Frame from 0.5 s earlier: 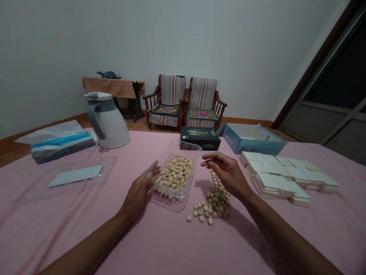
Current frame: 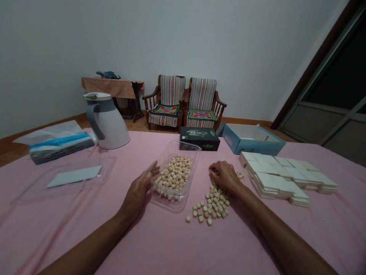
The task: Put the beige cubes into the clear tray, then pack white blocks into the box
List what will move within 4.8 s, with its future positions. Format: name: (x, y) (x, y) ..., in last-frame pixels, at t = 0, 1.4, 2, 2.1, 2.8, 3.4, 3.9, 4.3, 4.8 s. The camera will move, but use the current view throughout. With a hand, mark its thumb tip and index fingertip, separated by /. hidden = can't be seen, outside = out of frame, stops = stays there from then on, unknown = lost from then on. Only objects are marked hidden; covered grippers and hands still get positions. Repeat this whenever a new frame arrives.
pile of beige cubes: (217, 199) (222, 187) (224, 184) (224, 183) (224, 180) (222, 186) stops
left hand: (151, 171)/(156, 164) (152, 171)/(157, 164) (151, 171)/(157, 164) (151, 171)/(156, 163) (150, 170)/(148, 161) (154, 174)/(159, 169) stops
right hand: (212, 172)/(210, 171) (206, 222)/(199, 202) (190, 220)/(190, 214) (187, 220)/(187, 216) (212, 180)/(208, 179) (207, 170)/(205, 172) (205, 154)/(201, 153) (212, 167)/(207, 166) (212, 164)/(211, 165)

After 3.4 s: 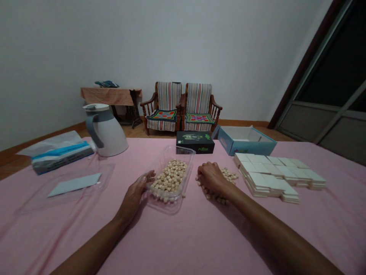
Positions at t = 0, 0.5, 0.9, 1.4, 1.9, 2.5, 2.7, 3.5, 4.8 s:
right hand: (202, 173)/(200, 175) (199, 157)/(196, 156) (207, 170)/(203, 169) (208, 167)/(206, 167) (213, 169)/(209, 168) (212, 168)/(208, 168) (212, 168)/(209, 169) (202, 169)/(200, 169) (210, 171)/(207, 171)

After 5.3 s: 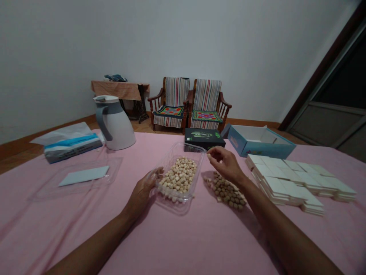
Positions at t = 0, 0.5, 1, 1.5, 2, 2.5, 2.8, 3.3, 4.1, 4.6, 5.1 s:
small beige cube: (193, 196) (193, 196) (193, 196) (193, 196) (193, 196) (193, 196) (193, 196) (193, 196) (193, 196) (193, 196) (202, 181)
left hand: (158, 174)/(164, 170) (157, 174)/(164, 170) (157, 174)/(164, 170) (157, 173)/(164, 170) (158, 174)/(164, 170) (157, 174)/(164, 170) (158, 174)/(164, 170) (157, 174)/(164, 170) (157, 173)/(164, 170) (147, 173)/(156, 165) (148, 172)/(155, 164)
right hand: (210, 158)/(208, 157) (216, 168)/(214, 168) (208, 159)/(206, 157) (212, 178)/(208, 178) (204, 161)/(203, 157) (208, 178)/(204, 178) (212, 172)/(207, 171) (210, 168)/(205, 169) (203, 163)/(200, 160) (205, 186)/(202, 188) (203, 184)/(202, 184)

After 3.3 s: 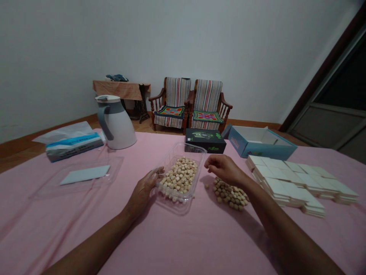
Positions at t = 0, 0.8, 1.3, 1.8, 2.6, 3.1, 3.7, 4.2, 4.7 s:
clear plastic tray: (181, 176) (180, 177) (177, 178) (174, 175) (185, 177) (188, 171) stops
small beige cube: (193, 196) (193, 196) (193, 196) (203, 181) hidden hidden hidden hidden hidden
left hand: (158, 173)/(164, 170) (158, 173)/(165, 170) (147, 173)/(157, 165) (149, 171)/(155, 164) (164, 186)/(158, 162) (175, 184)/(177, 173) (204, 204)/(212, 198) (209, 193)/(209, 194) (218, 200)/(219, 200)
right hand: (211, 169)/(206, 169) (203, 163)/(201, 160) (205, 187)/(203, 188) (204, 184)/(203, 184) (226, 176)/(226, 167) (216, 186)/(212, 173) (234, 170)/(227, 173) (233, 171)/(227, 173) (230, 173)/(227, 176)

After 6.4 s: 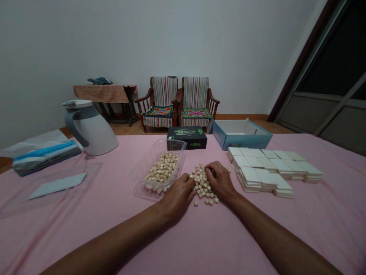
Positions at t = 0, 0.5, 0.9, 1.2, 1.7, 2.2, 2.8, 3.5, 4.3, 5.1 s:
left hand: (195, 191)/(196, 190) (196, 193)/(199, 194) (173, 161)/(175, 155) (141, 168)/(135, 155) (142, 172)/(145, 162) stops
right hand: (209, 171)/(205, 171) (210, 171)/(205, 171) (208, 172)/(204, 171) (200, 184)/(198, 181) (191, 165)/(189, 163) (202, 161)/(199, 161) (194, 154)/(192, 152) (199, 168)/(195, 170) (205, 165)/(204, 166) (184, 157)/(180, 154)

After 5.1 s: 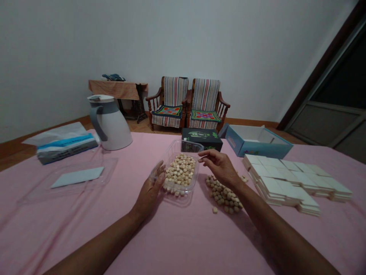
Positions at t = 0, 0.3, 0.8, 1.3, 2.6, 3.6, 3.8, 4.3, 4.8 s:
right hand: (204, 160)/(199, 156) (215, 172)/(210, 171) (213, 173)/(213, 174) (203, 160)/(202, 157) (207, 176)/(205, 176) (211, 180)/(207, 179) (212, 180)/(207, 181) (204, 160)/(201, 155) (216, 177)/(213, 178)

